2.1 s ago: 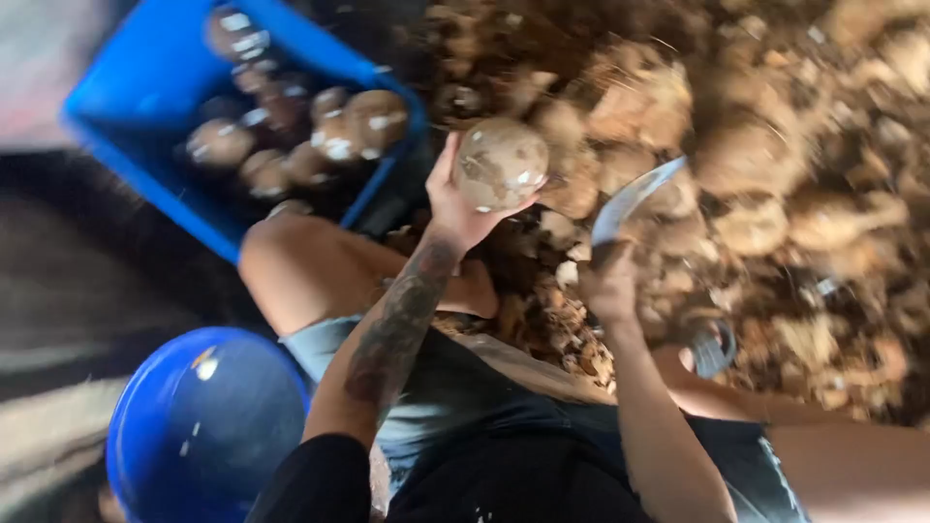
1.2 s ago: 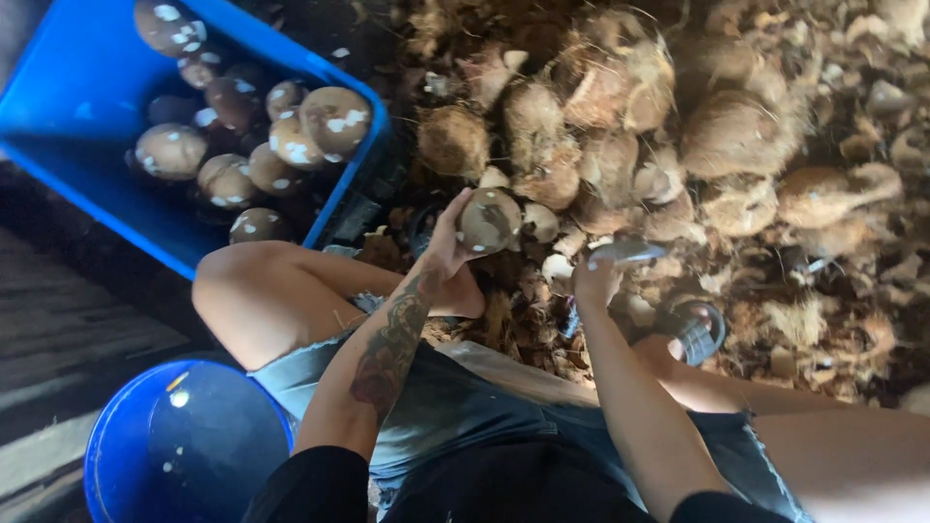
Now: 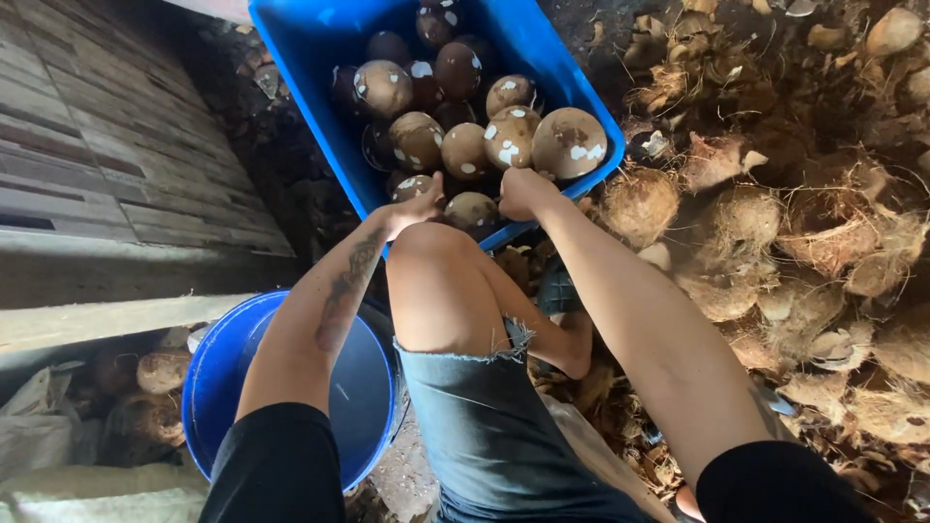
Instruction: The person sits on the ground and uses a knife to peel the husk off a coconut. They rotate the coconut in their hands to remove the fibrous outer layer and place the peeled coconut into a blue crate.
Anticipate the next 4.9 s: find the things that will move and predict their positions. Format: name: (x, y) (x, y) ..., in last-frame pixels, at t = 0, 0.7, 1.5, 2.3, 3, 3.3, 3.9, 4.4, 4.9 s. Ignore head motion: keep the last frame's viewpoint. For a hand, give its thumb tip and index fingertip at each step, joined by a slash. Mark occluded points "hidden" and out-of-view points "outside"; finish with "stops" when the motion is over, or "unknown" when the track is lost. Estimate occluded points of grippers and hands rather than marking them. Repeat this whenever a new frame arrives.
curved knife: (702, 468) (702, 468) (732, 412) outside outside outside (740, 412) (718, 420) (715, 448)
fibrous brown coconut: (639, 205) (639, 205) (629, 215) (707, 283) (692, 330) (681, 328) (674, 318) (694, 353) (724, 366)
left hand: (437, 169)/(449, 200) (630, 179)/(628, 163) (702, 208)/(627, 187) (718, 257)/(762, 266) (712, 314)/(741, 331) (696, 308)/(713, 316) (691, 298)/(711, 310) (722, 344)/(732, 347) (815, 384)/(762, 364)
right hand: (505, 199)/(515, 211) (832, 340)/(783, 288) (667, 420)/(666, 422) (827, 505)/(809, 506) outside outside (694, 456)/(698, 448) (714, 438)/(707, 435) (783, 418)/(824, 423)

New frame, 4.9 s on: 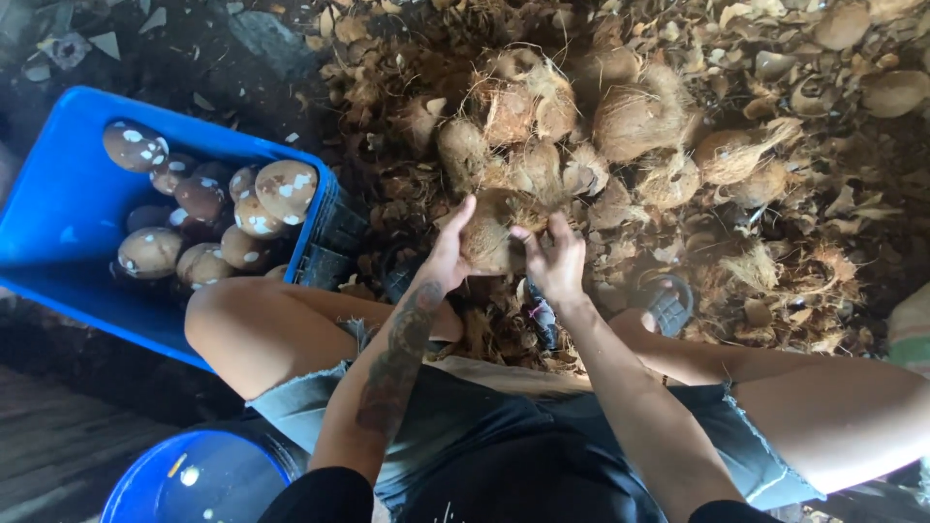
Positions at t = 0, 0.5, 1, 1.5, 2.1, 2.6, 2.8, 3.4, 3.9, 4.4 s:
curved knife: (536, 302) (536, 302) (536, 302) (536, 302) (536, 302) (543, 266) (555, 258) (587, 287) (569, 302) (545, 300)
fibrous brown coconut: (497, 232) (502, 234) (515, 252) (496, 259) (444, 239) (458, 237) (464, 242) (471, 247) stops
strip of coconut husk: hidden (560, 209) (566, 196) (859, 205) (800, 240) (757, 266) stops
left hand: (478, 195)/(487, 210) (474, 200)/(499, 207) (499, 220)/(511, 218) (469, 230)/(502, 230) (410, 208)/(439, 208) (414, 201)/(450, 200) (425, 211)/(458, 210) (434, 227)/(458, 225) stops
right hand: (515, 230)/(535, 212) (520, 194)/(534, 182) (578, 186)/(563, 200) (838, 213)/(841, 220) (719, 261)/(741, 252) (526, 314)/(546, 296) (543, 298)/(551, 295) (535, 342)/(533, 346) (543, 353)/(541, 344) (534, 342)/(530, 332)

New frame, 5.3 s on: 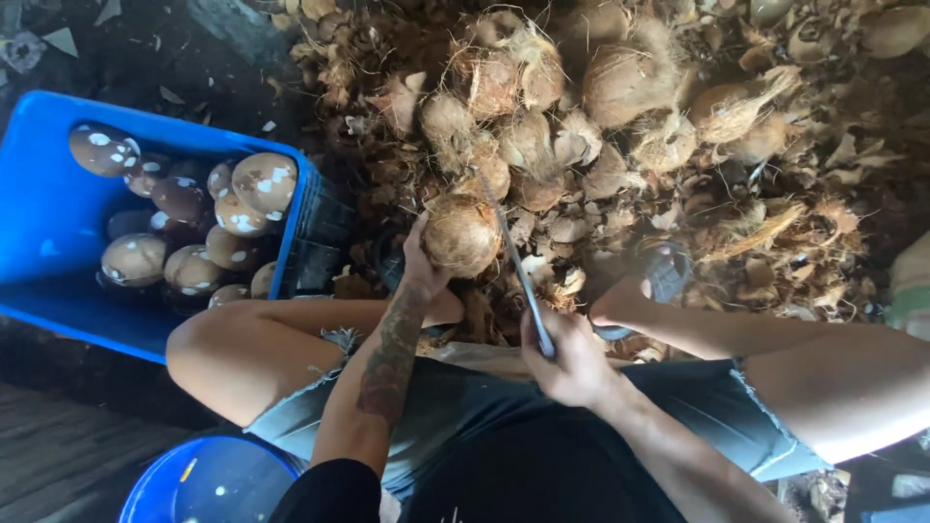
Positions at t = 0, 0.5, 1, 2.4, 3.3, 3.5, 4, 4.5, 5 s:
curved knife: (523, 283) (545, 271) (530, 294) (565, 273) (548, 307) (511, 273) (526, 281) (517, 278) (527, 281)
right hand: (518, 354)/(533, 356) (527, 339)/(538, 335) (523, 340)/(534, 342) (543, 362)/(552, 351) (527, 340)/(532, 330) (520, 337)/(521, 335) (538, 317)/(534, 340) (522, 349)/(520, 343) (540, 320)/(535, 323)

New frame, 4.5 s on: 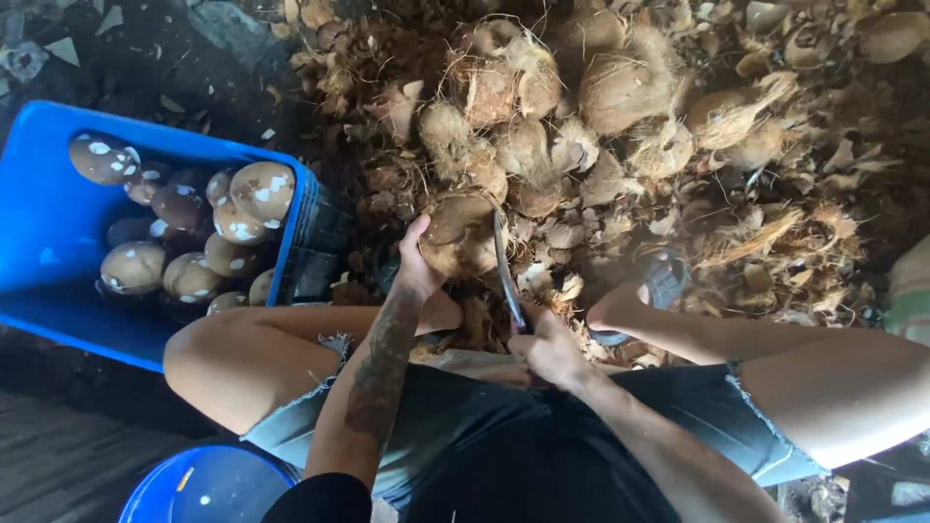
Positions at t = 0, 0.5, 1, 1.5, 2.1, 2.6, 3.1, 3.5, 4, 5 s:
curved knife: (507, 279) (516, 281) (506, 274) (509, 254) outside outside outside outside outside outside
fibrous brown coconut: (461, 235) (456, 232) (461, 225) (353, 154) outside outside outside outside outside outside
left hand: (422, 215)/(446, 208) (424, 217)/(443, 209) (413, 213)/(443, 202) (291, 165)/(325, 137) outside outside outside outside outside outside
right hand: (517, 349)/(515, 343) (534, 320)/(529, 322) (493, 334)/(498, 339) (510, 345)/(519, 363) outside outside outside outside outside outside

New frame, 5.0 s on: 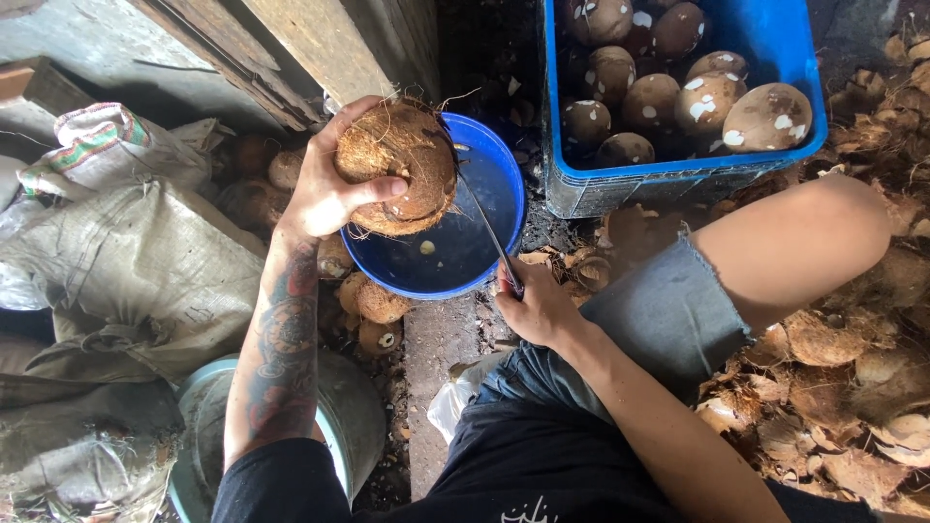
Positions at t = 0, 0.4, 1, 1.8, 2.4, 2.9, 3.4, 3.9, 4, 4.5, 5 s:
curved knife: (490, 232) (488, 232) (490, 229) (488, 237) (493, 246) (626, 227) outside (785, 485) (774, 514) (749, 517) (730, 485)
fibrous brown coconut: (395, 167) (393, 166) (397, 155) (390, 161) (396, 163) (429, 135) (790, 152) (814, 402) (817, 413) (794, 412) (778, 392)
left hand: (417, 197)/(392, 104) (403, 192)/(386, 103) (408, 186)/(391, 92) (399, 183)/(398, 96) (410, 185)/(411, 102) (416, 115)/(431, 90) (788, 94)/(827, 124) (861, 365)/(834, 384) (860, 370)/(838, 389) (795, 401)/(807, 358) (751, 415)/(789, 351)
right hand: (502, 294)/(505, 299) (498, 295)/(505, 296) (497, 291)/(504, 292) (497, 294)/(507, 301) (491, 305)/(503, 309) (580, 322)/(586, 306) (918, 515)/outside (737, 510)/(751, 501) (727, 508)/(711, 502) (710, 499)/(701, 501) (698, 482)/(680, 489)

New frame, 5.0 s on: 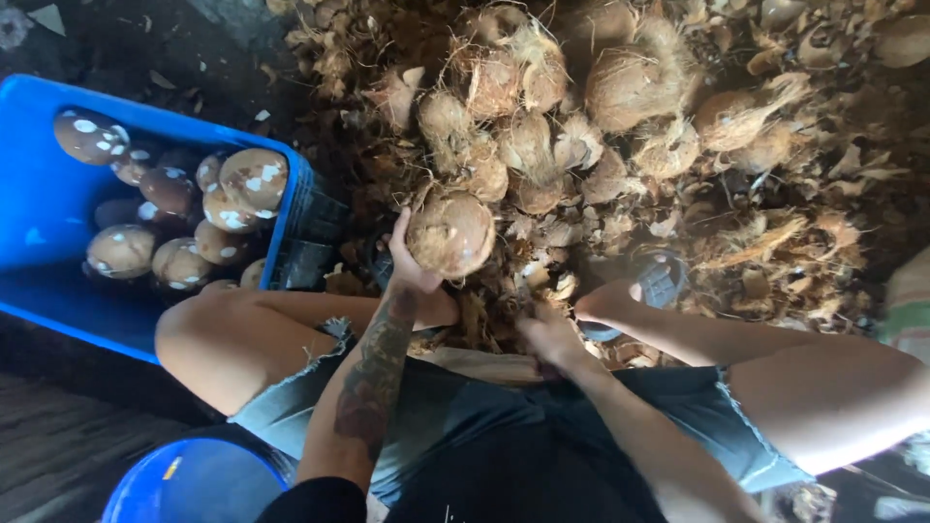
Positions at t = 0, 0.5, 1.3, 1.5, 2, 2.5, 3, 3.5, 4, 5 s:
curved knife: (523, 298) (515, 284) (589, 281) (510, 280) (504, 279) (504, 278) (569, 305) (558, 306) (545, 292) (550, 296)
fibrous brown coconut: (450, 234) (454, 238) (458, 252) (454, 247) (448, 241) (450, 246) (452, 229) (455, 236) stops
left hand: (466, 264)/(418, 215) (426, 225)/(429, 213) (424, 202)/(449, 213) (419, 205)/(445, 215) (411, 211)/(414, 215) (423, 218)/(445, 222) (404, 222)/(434, 206) (406, 214)/(439, 215) (404, 214)/(433, 211) (406, 211)/(438, 204)
right hand: (512, 330)/(523, 340) (518, 338)/(522, 337) (546, 351)/(543, 337) (510, 337)/(520, 313) (508, 337)/(513, 318) (512, 338)/(520, 308) (547, 405)/(549, 386) (540, 339)/(539, 333) (533, 334)/(539, 331) (536, 326)/(539, 341)

